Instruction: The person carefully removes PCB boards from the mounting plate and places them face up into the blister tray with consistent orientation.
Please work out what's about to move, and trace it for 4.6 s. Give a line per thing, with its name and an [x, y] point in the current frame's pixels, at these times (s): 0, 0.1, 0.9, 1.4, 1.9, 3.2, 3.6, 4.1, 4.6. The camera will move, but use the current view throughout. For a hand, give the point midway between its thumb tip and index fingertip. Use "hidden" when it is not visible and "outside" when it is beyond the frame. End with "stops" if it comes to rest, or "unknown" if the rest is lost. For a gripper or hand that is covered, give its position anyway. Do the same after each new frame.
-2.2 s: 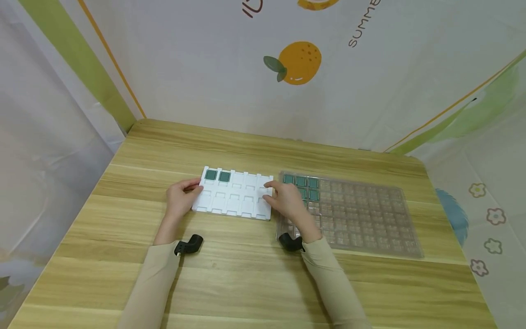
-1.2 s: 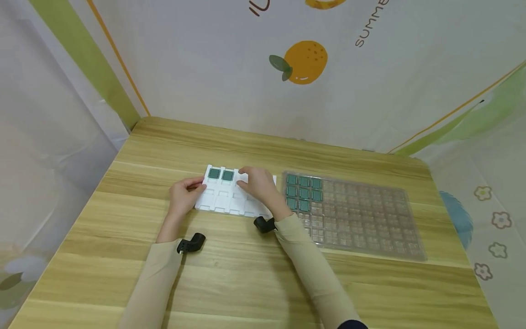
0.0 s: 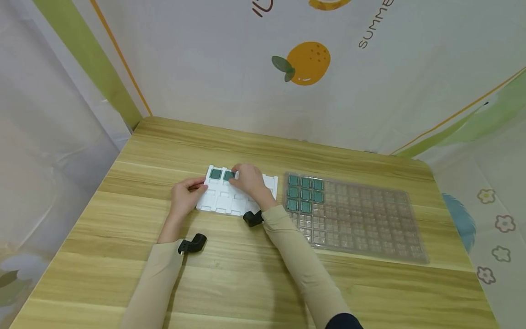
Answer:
small green square PCB: [228, 175] [229, 175] [236, 178] [245, 182] [258, 186] [291, 197] [304, 202] [317, 208] [319, 209]
right hand: [226, 176] [226, 176] [234, 179] [243, 182] [255, 188] [289, 197] [302, 204] [315, 210] [317, 211]

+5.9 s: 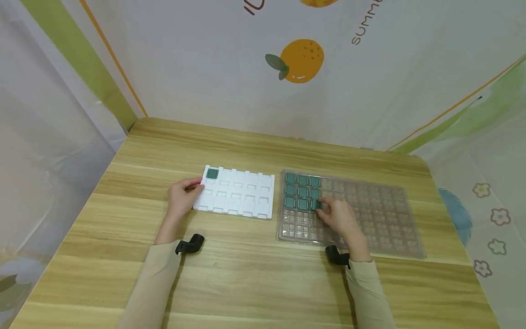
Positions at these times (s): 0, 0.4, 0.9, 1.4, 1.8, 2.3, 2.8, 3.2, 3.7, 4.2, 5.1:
right hand: [314, 206] [312, 206] [305, 201] [294, 200] [286, 201] [279, 197] [261, 194] [248, 194] [232, 184] [223, 177] [213, 174]

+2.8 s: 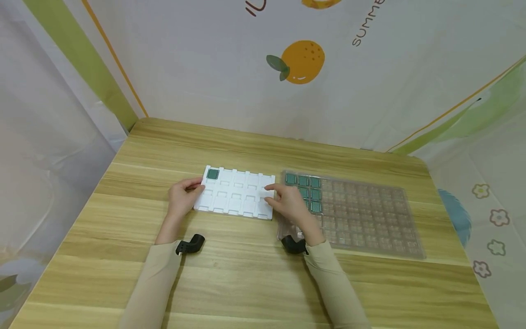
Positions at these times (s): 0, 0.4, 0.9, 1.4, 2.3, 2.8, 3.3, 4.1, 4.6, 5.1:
small green square PCB: [213, 174] [213, 174] [213, 174] [213, 174] [213, 174] [213, 173] [213, 173] [219, 175] [226, 176] [232, 180]
right hand: [261, 195] [249, 194] [233, 184] [224, 178] [214, 174] [210, 174] [210, 174] [217, 176] [223, 177] [230, 180]

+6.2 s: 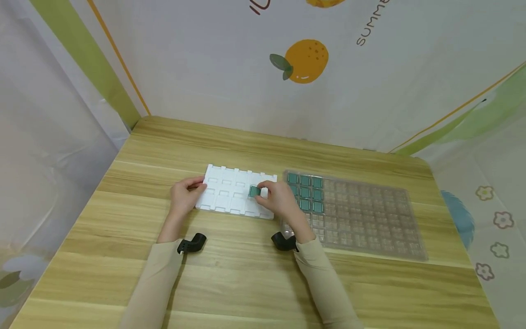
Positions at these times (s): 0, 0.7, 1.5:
small green square PCB: [255, 191] [272, 199] [292, 202]
right hand: [252, 193] [270, 202] [292, 204]

